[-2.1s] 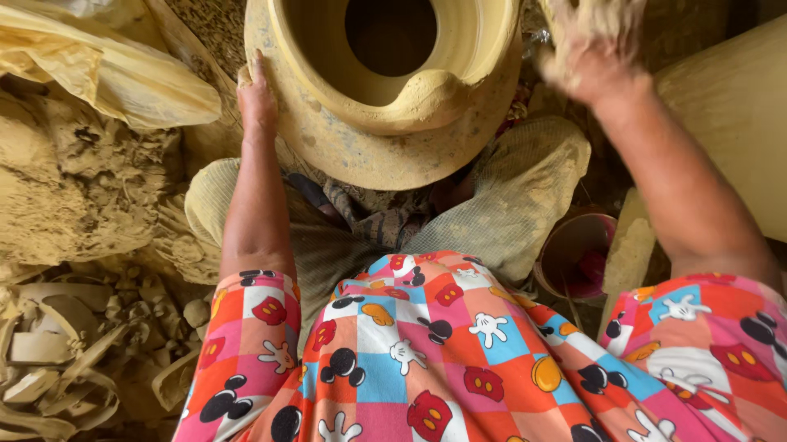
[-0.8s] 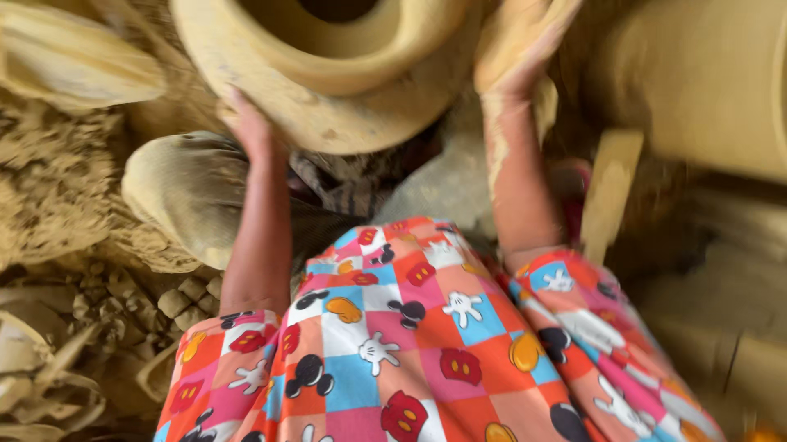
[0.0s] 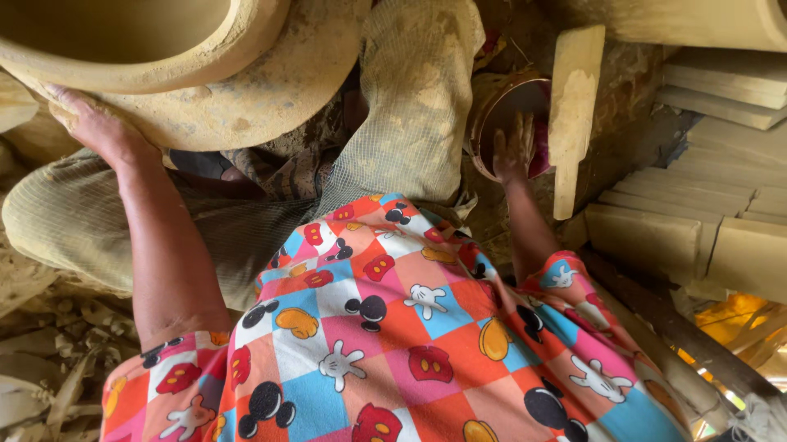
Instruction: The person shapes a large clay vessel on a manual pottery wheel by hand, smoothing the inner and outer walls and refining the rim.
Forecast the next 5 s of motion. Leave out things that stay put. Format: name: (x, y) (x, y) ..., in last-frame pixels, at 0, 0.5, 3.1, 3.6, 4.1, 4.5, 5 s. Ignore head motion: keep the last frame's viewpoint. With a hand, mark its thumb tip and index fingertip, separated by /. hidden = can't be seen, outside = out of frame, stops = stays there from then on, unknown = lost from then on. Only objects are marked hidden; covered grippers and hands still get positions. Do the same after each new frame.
large clay vessel with rim knob: (135, 31) (135, 31) outside outside outside outside outside
round pottery wheel: (203, 108) (247, 93) hidden (254, 82) (229, 91) (232, 87) (234, 76)
left hand: (49, 89)/(65, 77) (72, 92)/(77, 89) unknown
right hand: (479, 136)/(508, 113) (484, 132)/(501, 127) outside (246, 33)/outside (320, 46)/outside outside outside

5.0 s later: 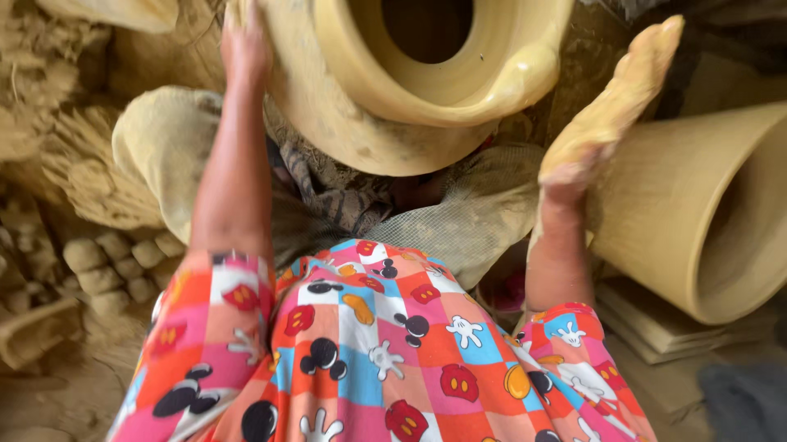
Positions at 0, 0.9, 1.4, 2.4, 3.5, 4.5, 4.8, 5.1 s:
large clay vessel with rim knob: (437, 47) (390, 50) (419, 63) (453, 84) (416, 81) (411, 62) (427, 73) (439, 16)
round pottery wheel: (357, 123) (329, 119) (326, 119) (355, 147) (352, 155) (347, 150) (353, 151) (334, 88)
left hand: (247, 17)/(232, 8) outside outside (321, 31)/(292, 20) (294, 32)/(278, 33) (288, 23)/(270, 27) (291, 28)/(275, 28) (289, 13)/(266, 5)
right hand: (577, 152)/(568, 60) (322, 141)/(338, 77) outside outside (329, 140)/(363, 82) (370, 194)/(392, 131) (370, 1)/outside (367, 66)/(376, 26)

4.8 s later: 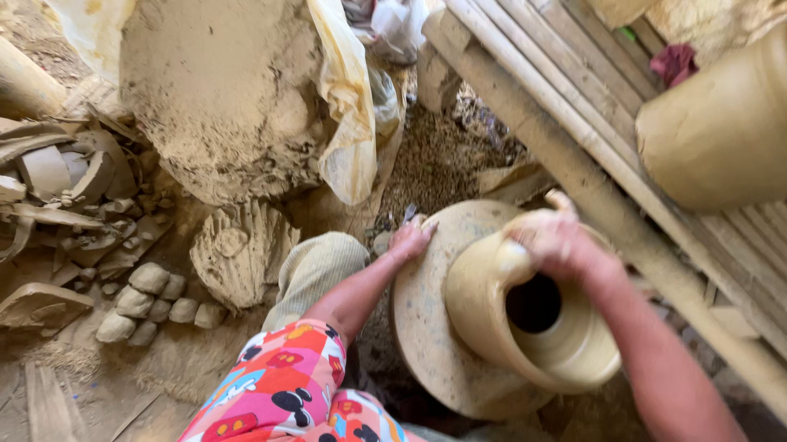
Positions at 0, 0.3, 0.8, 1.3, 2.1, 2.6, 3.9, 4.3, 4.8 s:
large clay vessel with rim knob: (531, 304) (557, 282) (563, 286) (542, 304) (527, 289) (548, 295) (528, 293) (522, 298) (526, 304)
round pottery wheel: (437, 314) (453, 271) (465, 287) (472, 306) (458, 301) (456, 294) hidden hidden hidden
left hand: (436, 221)/(421, 213) (440, 214)/(427, 201) (420, 232)/(408, 222) (404, 245)/(383, 234) (423, 211)/(408, 204) (418, 219)/(404, 215) unknown
right hand: (517, 248)/(506, 237) (498, 277)/(511, 261) (543, 284)/(534, 280) (508, 399)/(563, 338) (538, 364)/(604, 327) (498, 367)/(567, 334) (543, 352)/(558, 337) (541, 351)/(553, 341) (547, 340)/(559, 361)

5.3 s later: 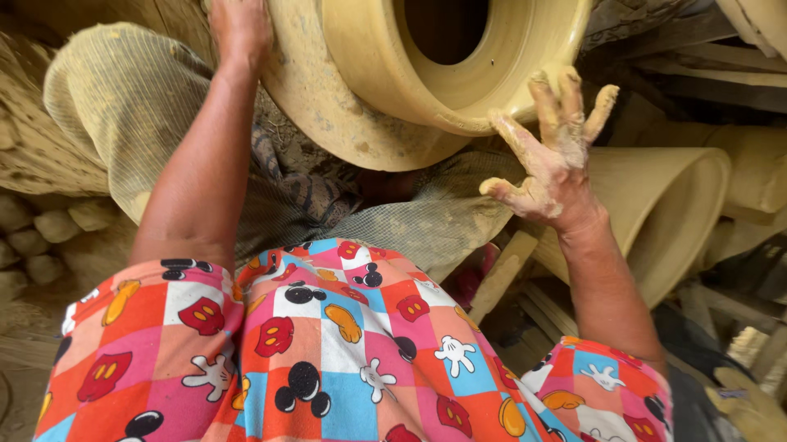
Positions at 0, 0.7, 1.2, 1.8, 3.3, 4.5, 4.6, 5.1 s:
large clay vessel with rim knob: (453, 52) (469, 26) (494, 43) (485, 49) (463, 45) (436, 47) (445, 59) (437, 49)
round pottery wheel: hidden (316, 105) (304, 113) (307, 118) (309, 127) (313, 101) stops
right hand: (492, 168)/(511, 115) (474, 179)/(503, 122) (549, 200)/(572, 118) (570, 189)/(571, 118) (535, 179)/(587, 77) (465, 169)/(547, 94) (443, 163)/(535, 128) (475, 164)/(551, 111)

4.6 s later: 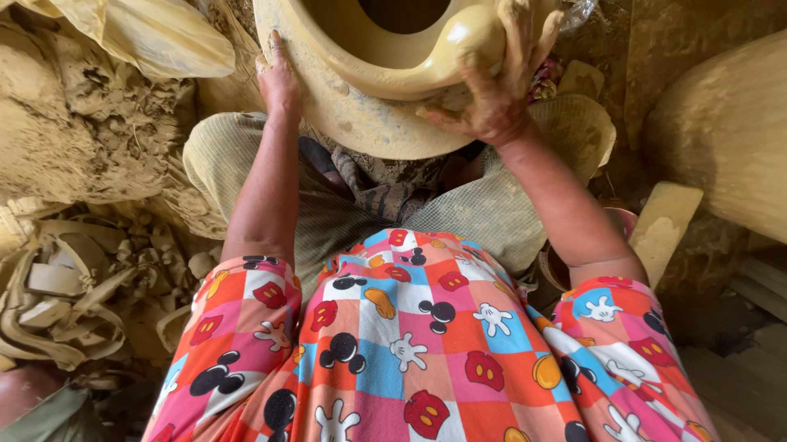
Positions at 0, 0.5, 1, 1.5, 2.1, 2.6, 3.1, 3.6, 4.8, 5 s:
large clay vessel with rim knob: (396, 32) (400, 26) (408, 20) (419, 13) (433, 4) outside outside stops
round pottery wheel: (366, 120) (371, 118) (370, 114) (359, 107) (359, 95) (376, 103) (321, 77) stops
ball of clay: hidden hidden hidden (253, 244) (253, 244) (253, 244) (253, 244) (253, 244) (231, 244) (192, 227)
left hand: (278, 38)/(279, 48) (290, 81)/(283, 89) (311, 103)/(302, 112) (341, 118)/(316, 130) (289, 43)/(265, 44) (290, 56)/(292, 65) (321, 22)/(260, 26) (219, 240)/(231, 259) (210, 250)/(227, 238) (158, 246)/(181, 208)
right hand: (423, 125)/(471, 55) (457, 115)/(502, 29) (424, 103)/(517, 32) (434, 144)/(469, 52) (377, 76)/(422, 39) (542, 78)/(623, 45) (365, 48)/outside (418, 6)/outside (639, 49)/(653, 50) (526, 58)/(545, 47)

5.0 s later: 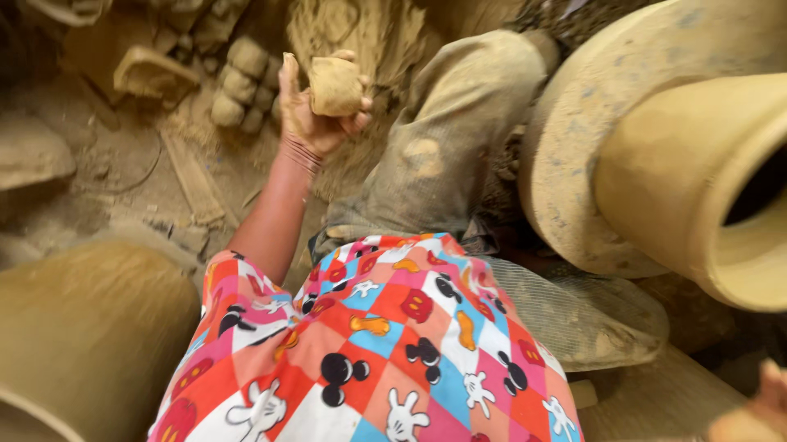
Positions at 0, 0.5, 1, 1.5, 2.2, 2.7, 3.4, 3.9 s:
ball of clay: (336, 86) (623, 242) (598, 226) (677, 292) (631, 294) (669, 292) (638, 308) (584, 276)
left hand: (293, 64)/(346, 60) (603, 190)/(673, 177) (613, 144)/(654, 203) (608, 178)/(674, 196) (671, 324)/(718, 181) (648, 327)/(723, 222) (640, 261)/(686, 182) (618, 195)/(638, 251)
right hand: (659, 294)/(660, 290) (611, 269)/(676, 211) (706, 378)/outside (677, 320)/(723, 285) (745, 349)/(757, 236) (736, 414)/(716, 270) (746, 399)/(650, 274) (617, 328)/(638, 251)

